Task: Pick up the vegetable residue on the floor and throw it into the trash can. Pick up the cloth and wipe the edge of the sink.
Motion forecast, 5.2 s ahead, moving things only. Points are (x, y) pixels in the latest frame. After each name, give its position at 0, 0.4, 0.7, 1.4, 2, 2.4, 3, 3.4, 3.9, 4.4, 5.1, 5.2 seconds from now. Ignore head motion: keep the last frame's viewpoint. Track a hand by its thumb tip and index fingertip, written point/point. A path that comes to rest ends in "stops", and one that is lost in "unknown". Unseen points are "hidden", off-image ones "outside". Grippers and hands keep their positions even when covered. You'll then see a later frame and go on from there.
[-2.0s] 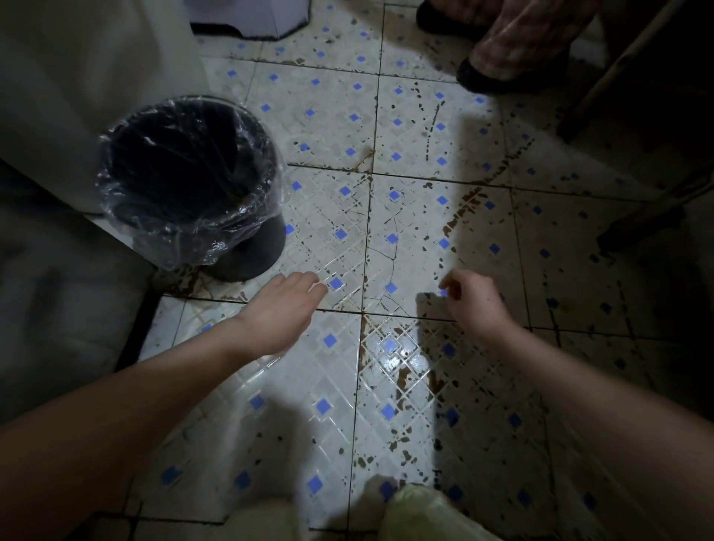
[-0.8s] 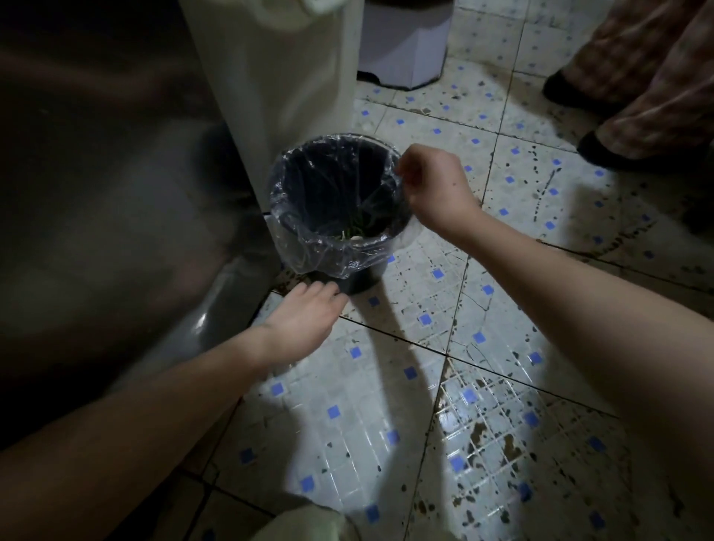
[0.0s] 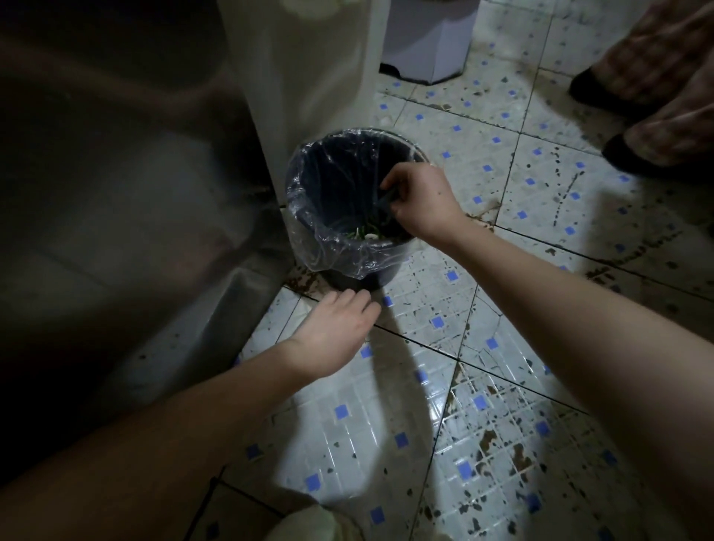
left hand: (357, 324)/(372, 307) (389, 321)/(402, 309) (436, 316)/(451, 303) (461, 309)/(479, 295) outside unknown
right hand: (401, 200)/(382, 187) (440, 202)/(432, 191) (502, 268)/(497, 249) (567, 373)/(552, 344) outside unknown

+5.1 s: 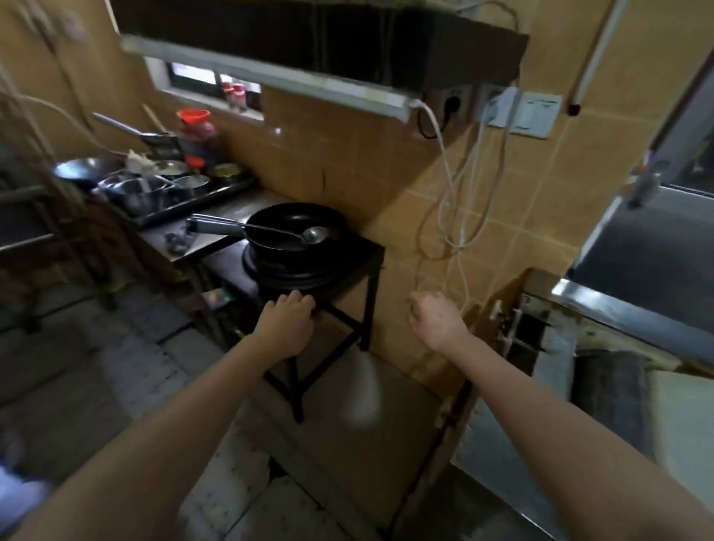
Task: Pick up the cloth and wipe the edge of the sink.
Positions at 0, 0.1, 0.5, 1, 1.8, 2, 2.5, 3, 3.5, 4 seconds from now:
crumpled gray cloth: (178, 240) (178, 240) (178, 240) (178, 240) (178, 240) (178, 240) (178, 240) (182, 230) (156, 230) (64, 214)
left hand: (311, 317)/(311, 304) (288, 314)/(286, 301) (180, 339)/(169, 329) (70, 344)/(57, 338) (62, 261)/(59, 256) (63, 248)/(61, 244) (87, 238)/(89, 236) (103, 233)/(108, 230) (83, 229)/(88, 227) outside
right hand: (411, 311)/(405, 296) (388, 299)/(381, 290) (288, 289)/(275, 283) (191, 279)/(179, 279) (148, 243)/(141, 242) (151, 238)/(147, 234) (165, 229)/(163, 230) (175, 236)/(179, 233) (152, 230)/(152, 231) (66, 209)/(60, 207)

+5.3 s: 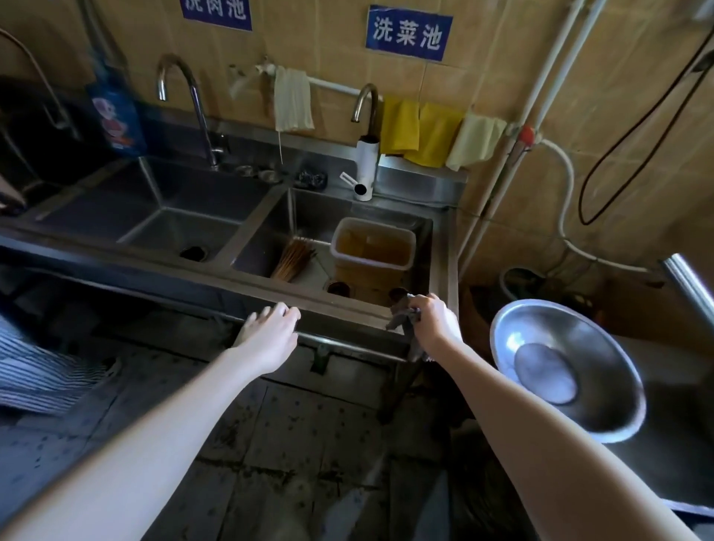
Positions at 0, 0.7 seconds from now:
crumpled gray cloth: (407, 326) (388, 315)
left hand: (296, 328)/(297, 314) (315, 288)/(318, 283)
right hand: (415, 316)/(404, 308) (370, 327)/(366, 312)

